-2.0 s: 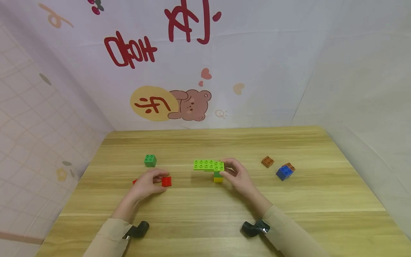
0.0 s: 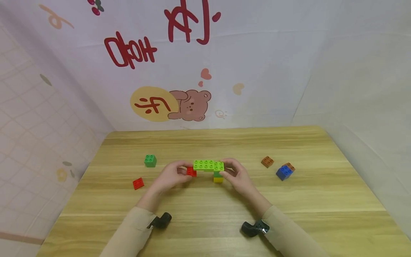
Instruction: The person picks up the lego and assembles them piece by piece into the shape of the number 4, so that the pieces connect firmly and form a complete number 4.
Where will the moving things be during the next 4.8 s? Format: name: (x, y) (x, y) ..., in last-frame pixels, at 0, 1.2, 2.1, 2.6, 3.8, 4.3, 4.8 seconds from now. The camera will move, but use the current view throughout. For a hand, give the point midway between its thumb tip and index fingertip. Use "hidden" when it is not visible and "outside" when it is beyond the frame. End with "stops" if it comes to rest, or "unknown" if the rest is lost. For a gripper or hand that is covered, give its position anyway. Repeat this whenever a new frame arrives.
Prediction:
flat red square lego piece: (191, 171) (200, 171) hidden hidden (198, 171) stops
left hand: (193, 173) (201, 168) (202, 165) (202, 165) (169, 168) (150, 170) (139, 175)

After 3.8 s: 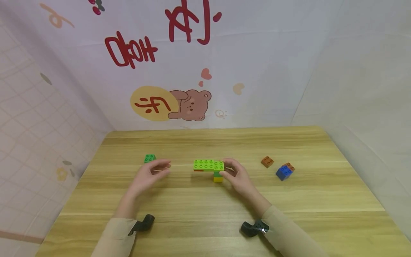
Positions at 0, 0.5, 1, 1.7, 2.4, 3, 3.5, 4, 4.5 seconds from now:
flat red square lego piece: (139, 184) (139, 184) (139, 184) (139, 184) (138, 184) (138, 184) (145, 180) (162, 175) (178, 165)
left hand: (169, 167) (150, 169) (139, 175) (139, 184) (139, 186) (139, 185) (146, 182) (163, 177) (178, 167)

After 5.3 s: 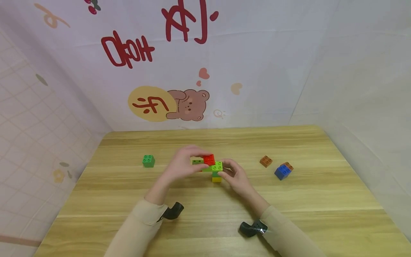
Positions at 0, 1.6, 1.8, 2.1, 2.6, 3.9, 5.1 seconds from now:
flat red square lego piece: (209, 160) (217, 164) stops
left hand: (210, 161) (219, 165) stops

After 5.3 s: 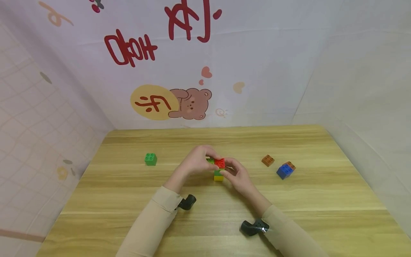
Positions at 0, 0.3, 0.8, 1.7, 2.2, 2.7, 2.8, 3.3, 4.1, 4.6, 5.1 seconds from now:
lego assembly with long lime plate: (217, 173) (217, 173) (217, 173) (212, 166) stops
green square lego brick: (151, 159) (151, 159) (151, 159) (151, 159) (151, 159) (151, 159) (151, 159) (151, 159) (151, 160) (154, 160) (166, 156)
left hand: (221, 165) (221, 165) (221, 165) (206, 156) (181, 152) (159, 148) (156, 148) (152, 154) (148, 159) (152, 158) (165, 153)

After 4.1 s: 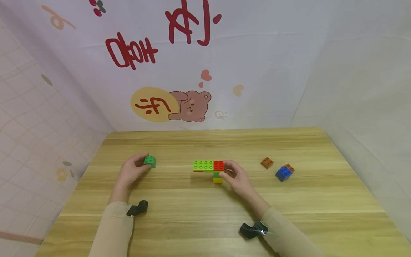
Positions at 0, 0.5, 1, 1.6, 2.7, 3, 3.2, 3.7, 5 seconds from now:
green square lego brick: (150, 161) (154, 162) (166, 157) (187, 151) (218, 158) stops
left hand: (148, 161) (151, 160) (164, 155) (187, 150) (220, 159) stops

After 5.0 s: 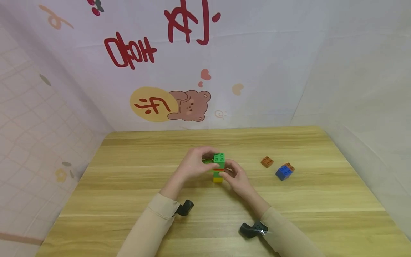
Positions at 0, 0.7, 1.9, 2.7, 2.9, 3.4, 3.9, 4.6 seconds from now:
left hand: (220, 161) (220, 162) (214, 156) (201, 163) (202, 164) stops
right hand: (220, 168) (220, 169) (225, 168) (226, 167) (226, 167) (237, 168) (262, 165) (285, 168)

